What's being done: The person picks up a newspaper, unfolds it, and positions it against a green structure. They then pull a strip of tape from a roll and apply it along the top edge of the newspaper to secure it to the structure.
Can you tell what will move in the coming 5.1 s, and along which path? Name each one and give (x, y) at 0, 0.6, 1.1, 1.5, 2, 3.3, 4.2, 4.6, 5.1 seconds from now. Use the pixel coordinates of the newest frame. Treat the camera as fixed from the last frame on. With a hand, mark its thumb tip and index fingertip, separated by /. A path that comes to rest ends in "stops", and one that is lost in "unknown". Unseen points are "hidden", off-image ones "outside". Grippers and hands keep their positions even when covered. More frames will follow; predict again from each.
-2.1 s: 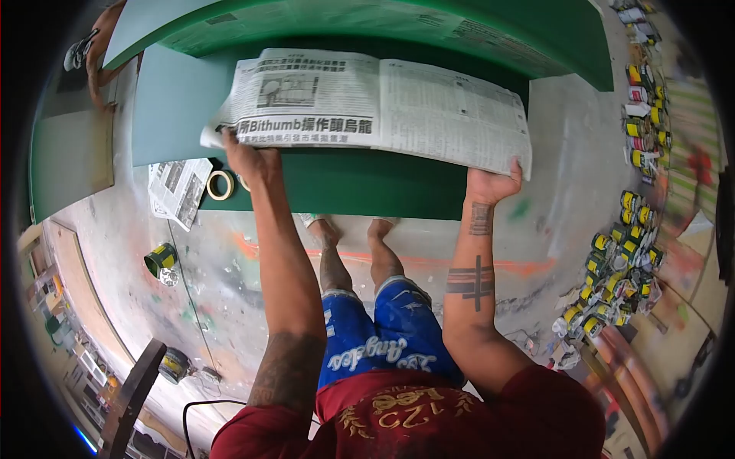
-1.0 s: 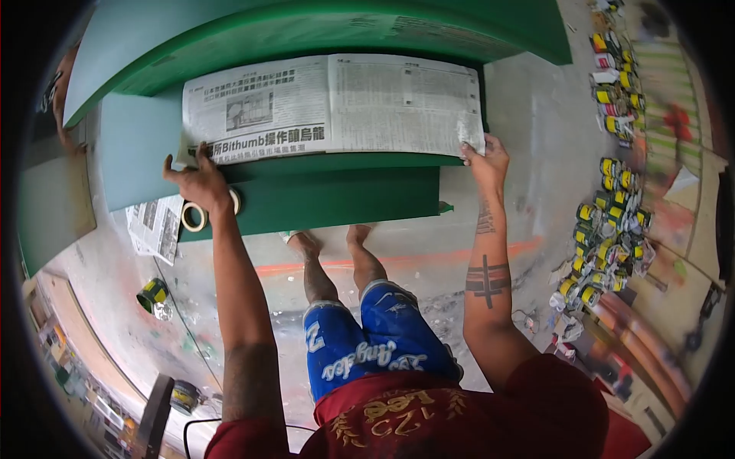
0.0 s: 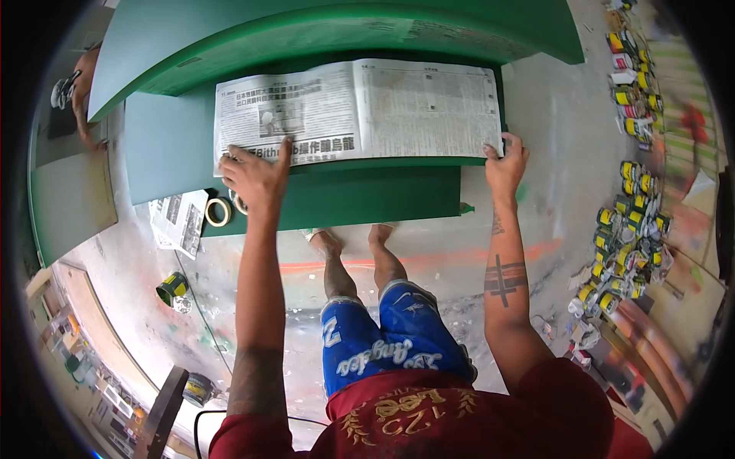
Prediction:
roll of cream masking tape: (217, 212) (217, 212) (217, 212) (217, 212) (217, 212) (217, 212) (214, 224) (214, 279) (262, 250)
left hand: (283, 143)/(227, 151) (299, 142)/(267, 121) unknown
right hand: (488, 148)/(505, 135) (289, 170)/(282, 137) (396, 130)/(404, 99) (474, 117)/(482, 91) (478, 114)/(484, 88) (479, 111)/(484, 85) (236, 268)/(229, 258) (196, 264)/(194, 246) (270, 291)/(271, 262)

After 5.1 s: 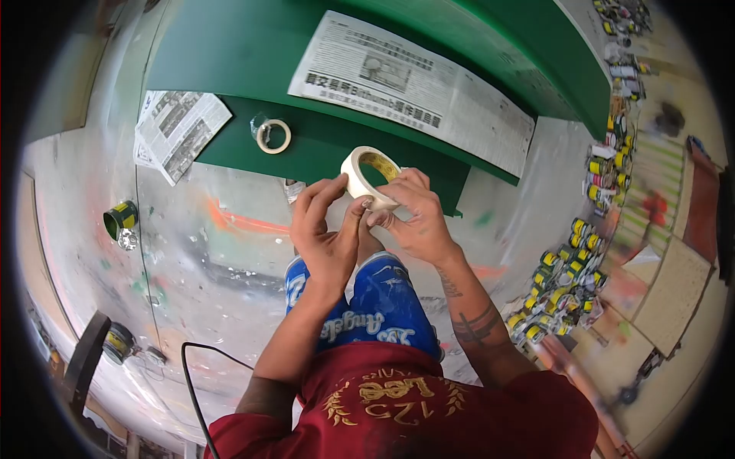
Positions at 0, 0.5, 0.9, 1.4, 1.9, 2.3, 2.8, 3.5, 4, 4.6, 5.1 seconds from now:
roll of cream masking tape: (372, 178) (457, 214) (472, 217) (471, 220) (462, 215) (468, 211) (462, 216) (459, 214) (466, 210) stops
left hand: (361, 202)/(347, 181) (432, 226)/(435, 215) (452, 228)/(451, 220) (448, 227)/(448, 225) (433, 220)/(436, 217) (445, 216)/(444, 204) (431, 218)/(438, 214) (434, 214)/(434, 210) (442, 212)/(441, 203) (434, 210)/(437, 210) (448, 213)/(447, 204)
right hand: (368, 222)/(376, 193) (442, 240)/(448, 227) (458, 244)/(464, 230) (458, 251)/(464, 235) (456, 240)/(459, 223) (461, 233)/(463, 216) (456, 236)/(457, 222) (455, 229)/(457, 215) (459, 224)/(459, 209) (457, 223)/(457, 211) (464, 215)/(457, 212)

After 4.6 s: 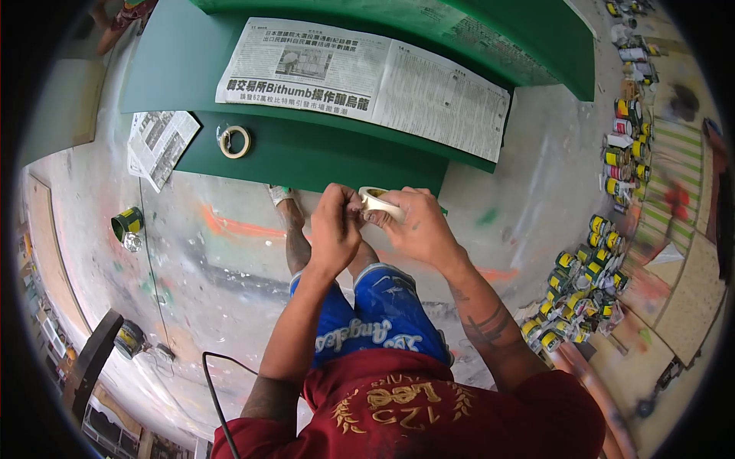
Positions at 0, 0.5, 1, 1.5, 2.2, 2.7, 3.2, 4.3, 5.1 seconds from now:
roll of cream masking tape: (382, 204) (385, 202) (382, 208) (380, 207) (380, 209) (383, 212) (387, 214) (321, 173) (540, 175)
left hand: (351, 204)/(353, 203) (363, 205)/(360, 195) (355, 210)/(353, 206) (355, 207)/(349, 204) (351, 207)/(349, 205) (354, 212)/(352, 209) (358, 219)/(357, 213) (270, 158)/(274, 162) (176, 97)/(178, 98)
right hand: (370, 217)/(375, 203) (378, 208)/(377, 204) (378, 216)/(378, 210) (374, 215)/(374, 210) (372, 218)/(373, 211) (376, 221)/(376, 213) (381, 228)/(381, 215) (321, 196)/(331, 179) (529, 168)/(537, 175)

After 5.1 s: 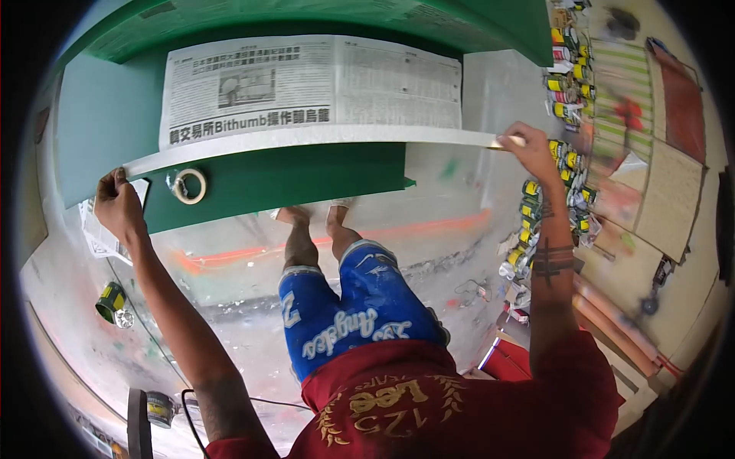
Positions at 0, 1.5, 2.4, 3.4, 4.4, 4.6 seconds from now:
roll of cream masking tape: (509, 142) (464, 147) (484, 142) (496, 158) (470, 143) (469, 143)
left hand: (116, 172)/(118, 171) (123, 168)/(125, 168) (147, 159)/(150, 160) (168, 177)/(166, 174) (146, 170)/(143, 167) (145, 170)/(142, 167)
right hand: (497, 139)/(504, 142) (466, 139)/(460, 136) (482, 134)/(490, 141) (491, 157)/(486, 146) (466, 137)/(465, 135) (464, 137)/(461, 128)

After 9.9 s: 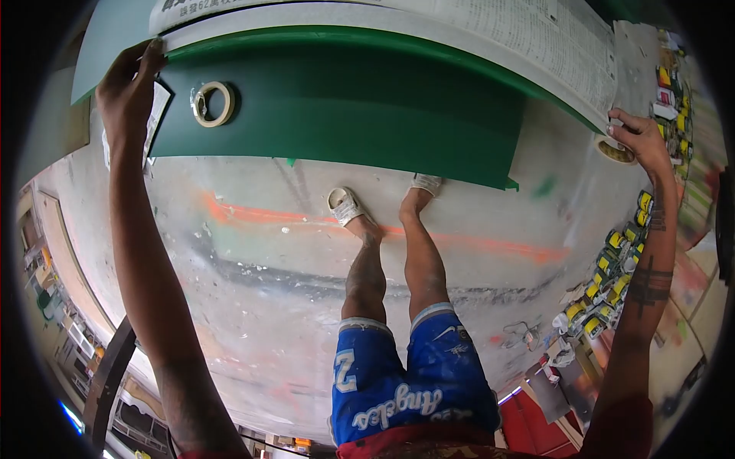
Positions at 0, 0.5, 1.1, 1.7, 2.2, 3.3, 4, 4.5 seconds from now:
left hand: (158, 42)/(154, 45) (157, 42)/(155, 43) (135, 46)/(135, 38) (143, 40)/(144, 34) (149, 40)/(154, 34) (150, 43)/(157, 33) (148, 45)/(155, 31) (142, 48)/(156, 30)

